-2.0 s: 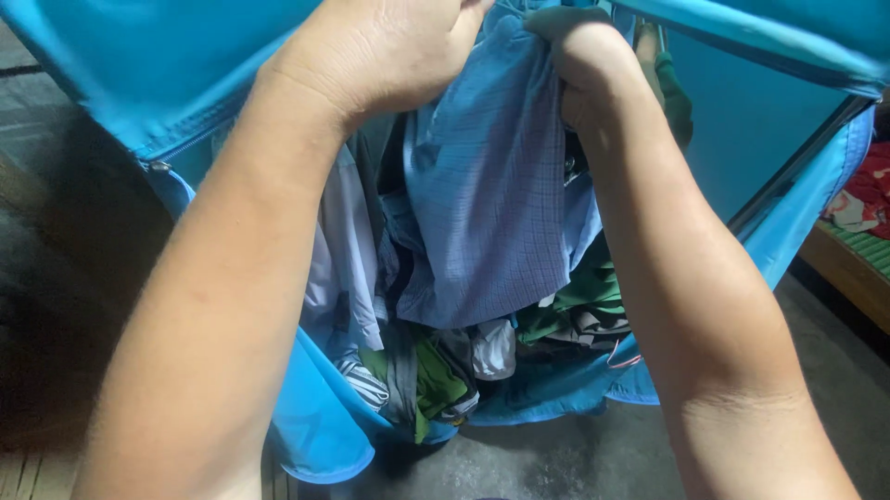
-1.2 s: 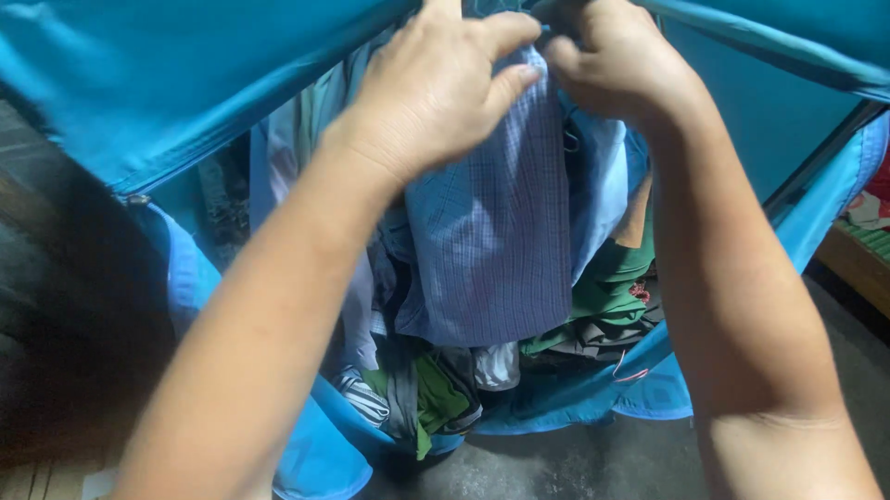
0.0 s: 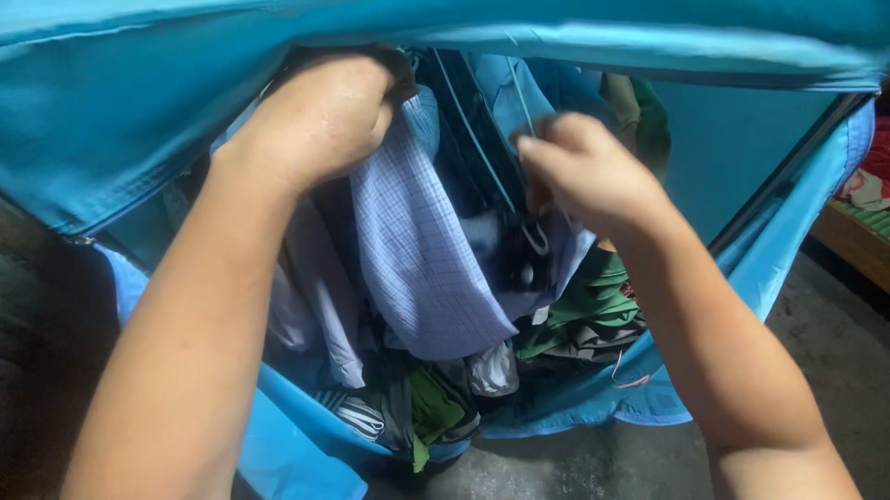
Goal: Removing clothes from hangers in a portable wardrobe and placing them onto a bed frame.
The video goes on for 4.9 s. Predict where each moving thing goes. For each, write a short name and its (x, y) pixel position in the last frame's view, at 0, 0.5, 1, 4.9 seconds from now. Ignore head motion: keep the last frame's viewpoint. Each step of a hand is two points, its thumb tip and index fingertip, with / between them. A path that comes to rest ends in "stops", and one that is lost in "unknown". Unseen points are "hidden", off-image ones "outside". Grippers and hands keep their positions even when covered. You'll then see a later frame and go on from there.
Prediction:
blue jeans on a clip hanger: (503, 250) (521, 282) (544, 301) hidden
light blue checked trousers on a hanger: (417, 257) (452, 293) (473, 278) hidden
left hand: (378, 100)/(393, 89) (415, 204)/(397, 215) (508, 251)/(510, 227) unknown
right hand: (524, 148)/(520, 159) (552, 337)/(539, 325) (588, 356)/(566, 352) unknown

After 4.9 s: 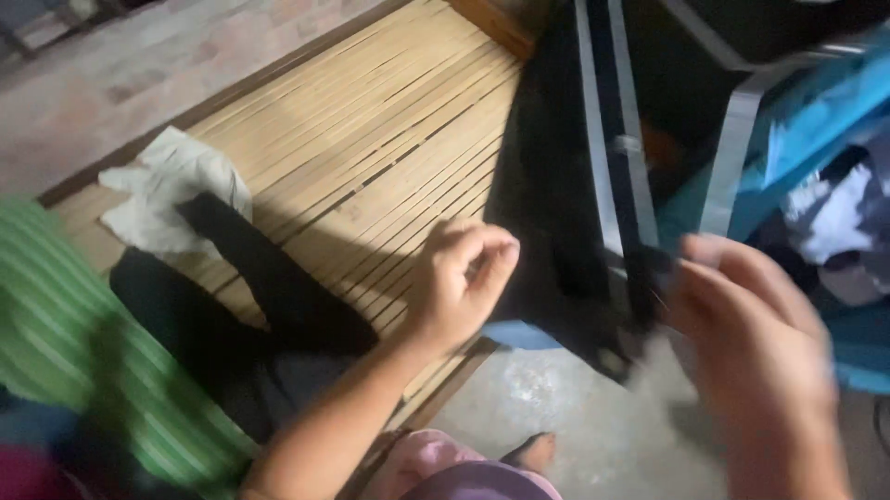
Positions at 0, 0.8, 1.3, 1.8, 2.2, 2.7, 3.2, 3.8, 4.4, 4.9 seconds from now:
blue jeans on a clip hanger: (584, 194) (414, 304) (262, 276) (67, 239) (204, 254) (229, 235) (248, 254) (232, 262) (232, 260) (259, 260)
black trousers: (250, 333) (250, 333) (250, 333) (250, 333) (250, 333) (250, 333) (250, 333) (250, 333) (250, 333) (378, 295)
thin wire hanger: hidden hidden (394, 445) (394, 445) (394, 445) (394, 445) (409, 412) (429, 368) (429, 413) (433, 421)
left hand: (514, 250)/(505, 250) (341, 186)/(321, 178) unknown
right hand: (674, 265)/(661, 242) (474, 347)/(477, 325) (631, 450)/(628, 444) (504, 439)/(501, 435) (454, 408)/(455, 407) (431, 462)/(468, 458) (439, 408)/(432, 421) (483, 387)/(469, 390) (482, 431)/(468, 433) (486, 438)/(472, 447)

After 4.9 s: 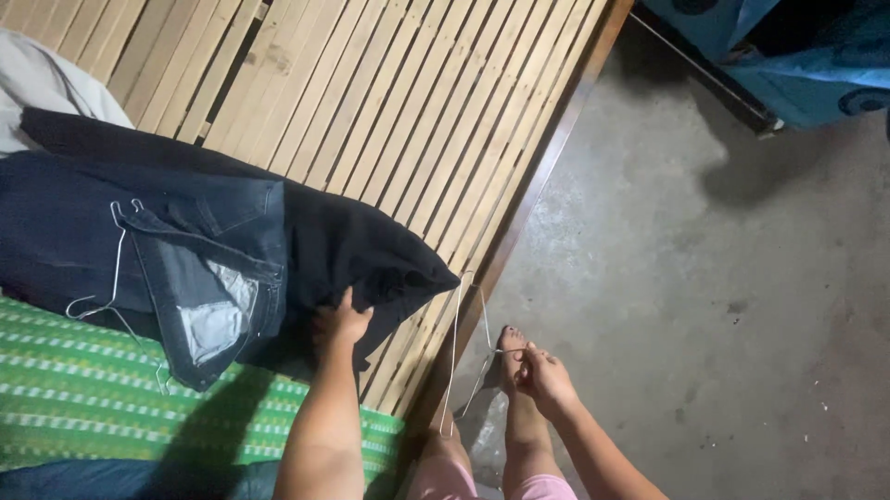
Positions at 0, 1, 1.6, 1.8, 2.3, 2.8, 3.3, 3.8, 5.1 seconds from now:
blue jeans on a clip hanger: (153, 250) (153, 250) (153, 250) (153, 250) (153, 250) (153, 250) (153, 250) (125, 253) (236, 246)
black trousers: (355, 264) (360, 269) (370, 260) (371, 261) (377, 266) (363, 279) (378, 272) (374, 286) (436, 269)
thin wire hanger: (470, 347) (457, 354) (441, 314) (442, 314) (446, 299) (443, 310) (434, 307) (450, 327) (434, 312)
left hand: (371, 308)/(347, 286) (427, 298)/(428, 293) (396, 294)/(376, 277) (401, 324)/(401, 305) (382, 352)/(376, 343) (401, 337)/(395, 332) (417, 350)/(420, 337) (210, 334)/(201, 338) (405, 383)/(410, 367)
right hand: (531, 345)/(518, 357) (513, 344)/(505, 363) (488, 308)/(476, 321) (492, 303)/(477, 313) (506, 290)/(490, 297) (504, 297)/(488, 306) (476, 308)/(459, 311) (490, 335)/(477, 330) (461, 302)/(445, 298)

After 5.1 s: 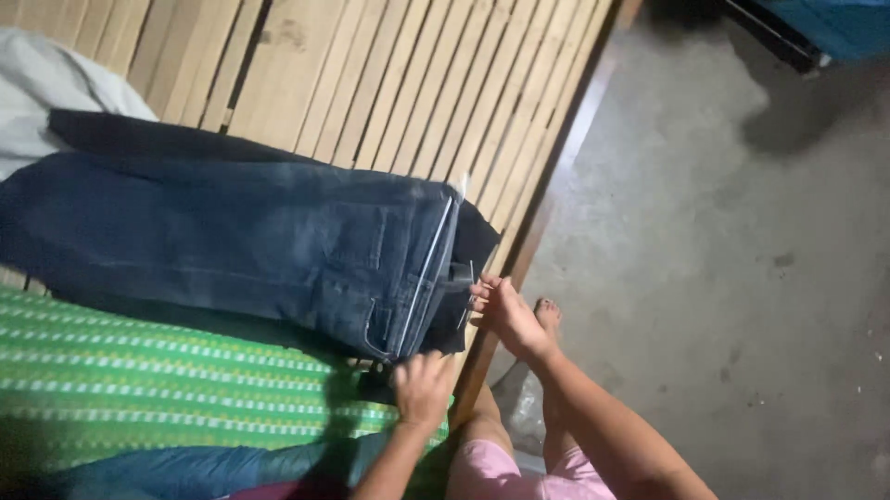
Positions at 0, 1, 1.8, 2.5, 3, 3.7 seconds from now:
blue jeans on a clip hanger: (257, 243) (298, 263) hidden hidden hidden hidden
left hand: (444, 370)/(448, 353) (461, 342)/(452, 308) (699, 328)/(708, 270) (884, 70)/(888, 1) outside unknown
right hand: (495, 282)/(478, 280) (562, 361)/(584, 329) outside outside unknown

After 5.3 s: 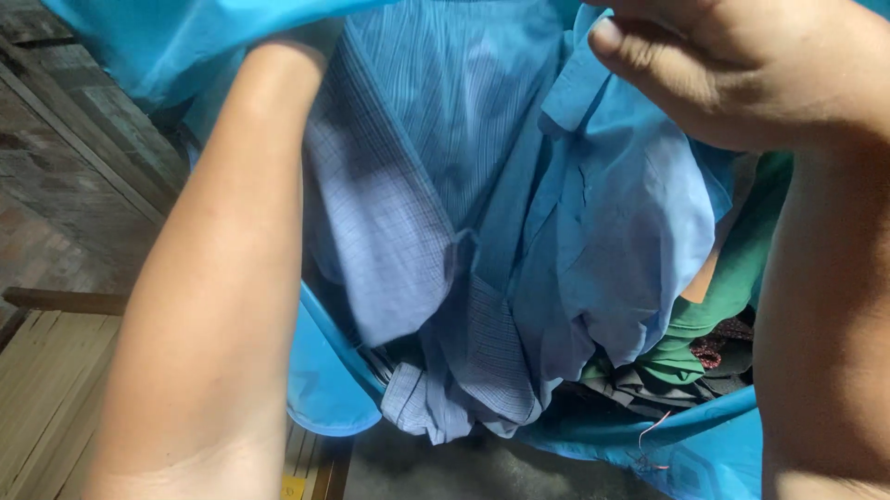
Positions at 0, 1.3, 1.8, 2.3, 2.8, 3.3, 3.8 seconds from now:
light blue checked trousers on a hanger: hidden (356, 420) outside outside outside outside outside
right hand: (606, 53)/(622, 54) (441, 323)/(437, 298) (339, 449)/(331, 440) outside outside outside outside

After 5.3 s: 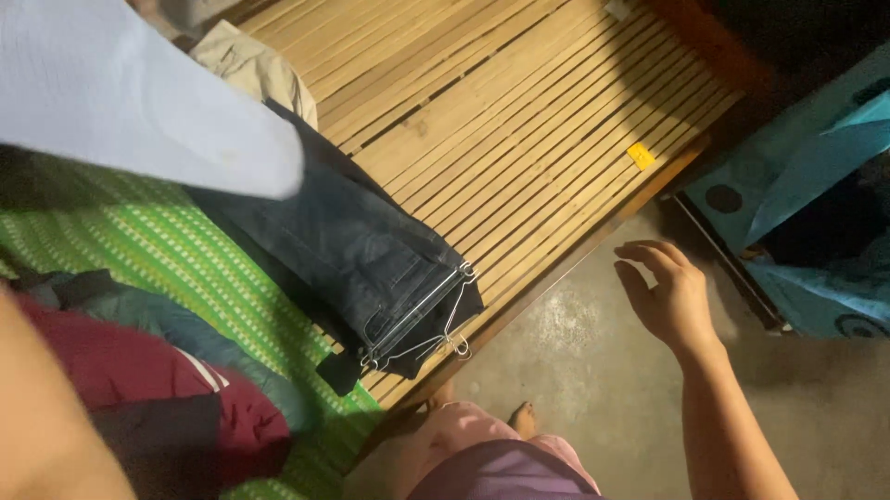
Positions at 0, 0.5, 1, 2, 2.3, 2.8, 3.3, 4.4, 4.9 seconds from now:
light blue checked trousers on a hanger: hidden (324, 214) (349, 233) (447, 196) (447, 196) hidden hidden hidden hidden
right hand: (619, 267)/(621, 252) (571, 317)/(571, 306) (532, 339)/(531, 332) (590, 374)/(602, 350) (678, 385)/(693, 368) (832, 403)/(848, 381) outside outside outside

